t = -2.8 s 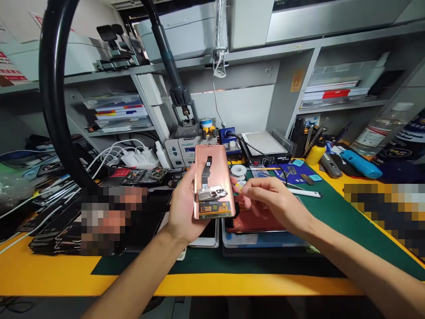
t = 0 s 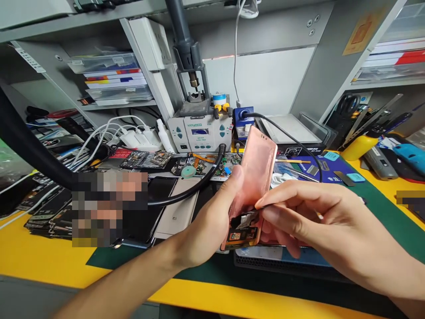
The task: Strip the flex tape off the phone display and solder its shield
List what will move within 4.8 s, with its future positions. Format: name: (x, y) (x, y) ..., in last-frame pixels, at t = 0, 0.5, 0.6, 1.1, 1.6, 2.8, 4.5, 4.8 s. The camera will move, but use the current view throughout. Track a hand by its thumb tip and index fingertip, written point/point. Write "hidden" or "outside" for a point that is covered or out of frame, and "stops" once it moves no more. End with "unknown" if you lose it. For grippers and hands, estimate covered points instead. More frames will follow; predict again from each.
copper-backed phone display with black flex cable: (251, 186) (239, 186) (237, 185) (232, 183) (231, 179) (227, 178) (219, 183) (225, 179)
left hand: (245, 171)/(301, 186) (225, 160)/(264, 164) (222, 159)/(256, 159) (215, 159)/(256, 167) (212, 155)/(253, 167) (206, 156)/(252, 172) (211, 163)/(229, 155) (213, 157)/(240, 154)
right hand: (265, 217)/(256, 218) (265, 194)/(258, 195) (265, 204)/(256, 205) (265, 228)/(247, 225) (270, 226)/(250, 227) (264, 238)/(239, 219) (352, 130)/(359, 148) (293, 182)/(282, 171)

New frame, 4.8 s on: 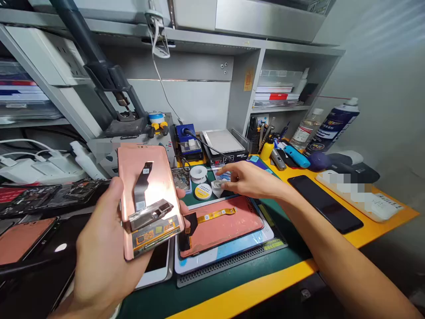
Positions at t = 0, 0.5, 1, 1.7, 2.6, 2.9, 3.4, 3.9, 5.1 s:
copper-backed phone display with black flex cable: (149, 200) (148, 199) (151, 200) (140, 194) (151, 198) (147, 199) (148, 198) (149, 197) (156, 196)
small white wiping cloth: (218, 186) (219, 182) (207, 210) (216, 193) (201, 209) (205, 208) (200, 210) (196, 233) (186, 264)
left hand: (133, 181)/(164, 173) (130, 182)/(168, 180) (136, 179)/(171, 178) (116, 175)/(163, 169) (130, 178)/(162, 168) (130, 176)/(169, 171) (126, 182)/(168, 178) (129, 177)/(172, 175) (134, 189)/(186, 189)
right hand: (224, 187)/(217, 179) (210, 178)/(224, 181) (191, 206)/(207, 203) (198, 188)/(204, 198) (194, 199)/(195, 195) (195, 194)/(197, 198) (198, 201)/(189, 198) (186, 219)/(178, 223) (174, 242)/(165, 249)

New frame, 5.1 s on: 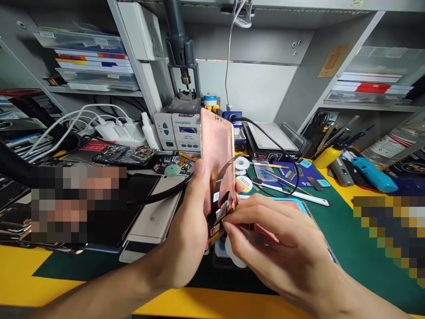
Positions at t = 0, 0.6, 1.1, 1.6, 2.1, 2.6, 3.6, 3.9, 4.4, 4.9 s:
left hand: (204, 162)/(246, 177) (204, 160)/(245, 178) (205, 163)/(248, 177) (207, 164)/(248, 180) (207, 164)/(248, 179) (205, 162)/(248, 176) (202, 165)/(249, 177) (203, 165)/(250, 183) (206, 167)/(250, 185) (207, 167)/(253, 188)

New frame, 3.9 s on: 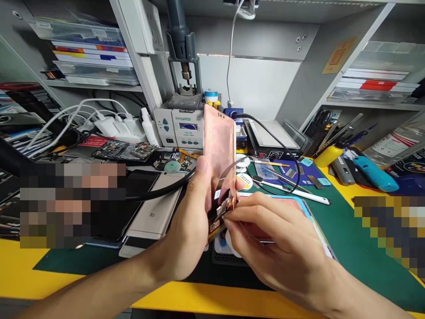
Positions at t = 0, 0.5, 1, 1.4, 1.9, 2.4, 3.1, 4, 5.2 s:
small white wiping cloth: (230, 243) (230, 243) (230, 242) (231, 241) (239, 248) (237, 252) (230, 249) (230, 243) (232, 245)
left hand: (204, 161)/(251, 180) (206, 163)/(251, 182) (208, 163)/(254, 185) (208, 160)/(250, 182) (193, 147)/(238, 171) (196, 145)/(241, 164) (205, 151)/(248, 191) (200, 156)/(246, 191) (206, 157)/(248, 190)
right hand: (231, 222)/(222, 226) (234, 223)/(225, 228) (235, 222)/(225, 227) (235, 220)/(225, 229) (238, 224)/(233, 229) (236, 232)/(227, 233) (234, 227)/(229, 234) (236, 217)/(228, 228) (236, 219)/(229, 228)

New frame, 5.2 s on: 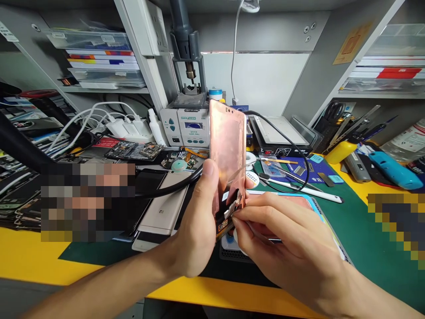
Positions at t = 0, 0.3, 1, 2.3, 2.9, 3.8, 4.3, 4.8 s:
copper-backed phone display with black flex cable: (228, 168) (226, 167) (225, 167) (218, 166) (220, 167) (227, 165) (219, 168) (221, 169)
small white wiping cloth: (239, 241) (239, 240) (237, 240) (255, 242) (244, 247) (235, 244) (240, 241) (241, 241)
left hand: (212, 154)/(254, 187) (212, 156)/(259, 182) (207, 156)/(255, 184) (193, 143)/(242, 155) (197, 143)/(248, 162) (211, 152)/(257, 184) (199, 148)/(243, 151) (202, 149)/(249, 161)
right hand: (243, 215)/(236, 224) (244, 212)/(234, 221) (243, 220)/(236, 229) (252, 215)/(248, 222) (244, 222)/(236, 223) (243, 225)/(233, 231) (246, 219)/(239, 227) (246, 219)/(240, 226)

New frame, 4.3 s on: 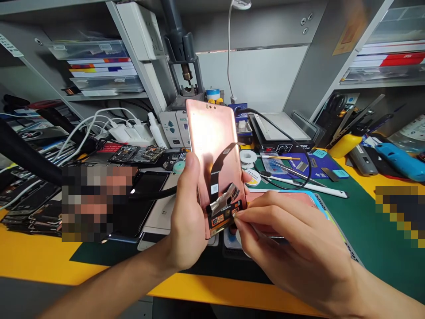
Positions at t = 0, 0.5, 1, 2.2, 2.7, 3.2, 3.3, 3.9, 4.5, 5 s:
copper-backed phone display with black flex cable: (216, 167) (219, 168) (220, 170) (229, 167) (278, 156) (222, 146) (219, 151) (244, 122) (246, 120) (205, 135)
small white wiping cloth: (240, 239) (241, 239) (244, 245) (246, 237) (264, 241) (265, 233) (265, 232) (267, 220) (273, 213) hidden
left hand: (196, 149)/(240, 149) (198, 150)/(246, 159) (194, 145)/(249, 165) (223, 156)/(248, 173) (270, 206)/(231, 146) (249, 169)/(210, 137) (247, 163)/(213, 139) (215, 154)/(213, 138) (236, 178)/(224, 138) (259, 184)/(231, 151)
right hand: (246, 218)/(238, 226) (246, 217)/(240, 225) (246, 220)/(239, 221) (247, 214)/(242, 217) (259, 209)/(268, 227) (244, 222)/(236, 232) (242, 222)/(232, 230) (259, 188)/(258, 195) (267, 188)/(265, 192) (259, 210)/(250, 201)

